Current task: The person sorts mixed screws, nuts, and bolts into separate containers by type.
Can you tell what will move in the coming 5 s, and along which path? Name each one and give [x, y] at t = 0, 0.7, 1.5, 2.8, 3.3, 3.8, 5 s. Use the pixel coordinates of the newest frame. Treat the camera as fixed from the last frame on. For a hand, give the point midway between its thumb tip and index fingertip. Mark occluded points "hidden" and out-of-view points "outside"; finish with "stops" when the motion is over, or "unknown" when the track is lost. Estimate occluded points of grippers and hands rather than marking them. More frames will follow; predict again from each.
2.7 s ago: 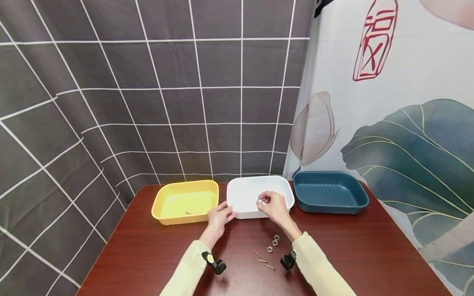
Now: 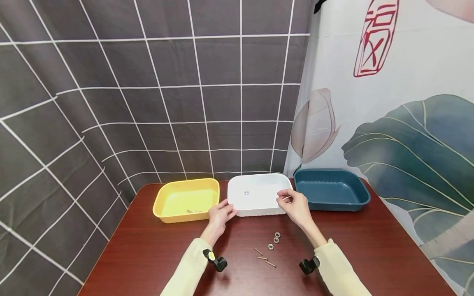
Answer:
silver hex nut: [278, 235] [278, 235] [278, 235] [278, 235] [277, 234] [278, 234] [275, 207]
right hand: [282, 198] [288, 221] [286, 231] [279, 234] [280, 236] [281, 237] [277, 208]

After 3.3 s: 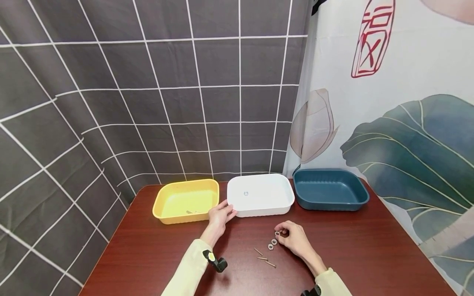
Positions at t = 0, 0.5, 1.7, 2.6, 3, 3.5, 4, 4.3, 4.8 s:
silver hex nut: [277, 234] [278, 234] [275, 207] [268, 195] [267, 192] [263, 193] stops
right hand: [280, 236] [281, 237] [276, 208] [271, 197] [269, 194] [272, 189] [275, 191] [277, 196] [279, 211]

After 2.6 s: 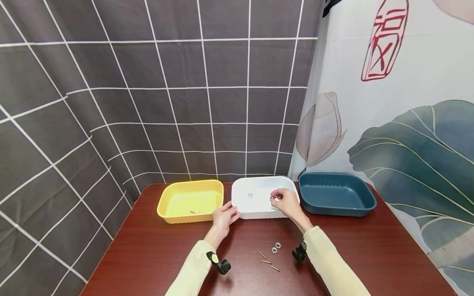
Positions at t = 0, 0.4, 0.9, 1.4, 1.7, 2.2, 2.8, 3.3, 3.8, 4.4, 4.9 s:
right hand: [275, 199] [274, 196] [277, 192] [280, 194] [282, 199] [284, 214] [285, 232] [284, 238] [282, 241] [281, 245] [280, 247]

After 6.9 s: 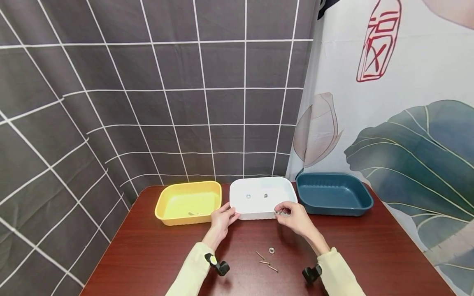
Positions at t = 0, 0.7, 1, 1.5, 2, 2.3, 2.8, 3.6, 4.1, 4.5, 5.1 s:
silver hex nut: [278, 213] [275, 198] [274, 196] [273, 207] stops
right hand: [280, 215] [276, 199] [275, 195] [282, 194] [283, 205] [282, 218] [282, 230] [276, 246] [274, 247] [274, 250] [274, 252]

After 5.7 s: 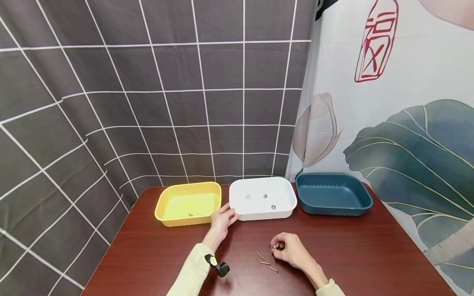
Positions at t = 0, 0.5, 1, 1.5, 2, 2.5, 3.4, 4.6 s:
silver hex nut: [273, 247] [276, 227] [277, 205] hidden hidden hidden hidden hidden
left hand: [236, 208] [236, 208] [236, 208] [236, 208] [236, 208] [236, 208] [233, 222] [240, 245]
right hand: [276, 250] [279, 230] [279, 208] [280, 201] [289, 196] [310, 198] [338, 209] [375, 206]

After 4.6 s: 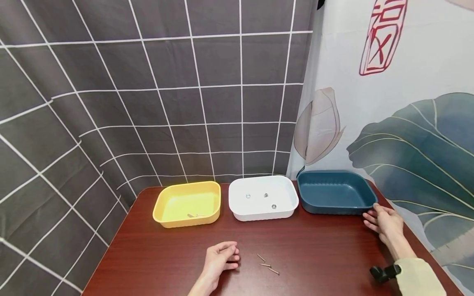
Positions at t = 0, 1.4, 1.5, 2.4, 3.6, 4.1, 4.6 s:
long thin metal screw: [266, 266] [266, 266] [266, 266] [266, 264] [261, 255] [266, 227] [276, 209]
left hand: [240, 248] [262, 259] [263, 260] [267, 265] [265, 257] [269, 230] [279, 213]

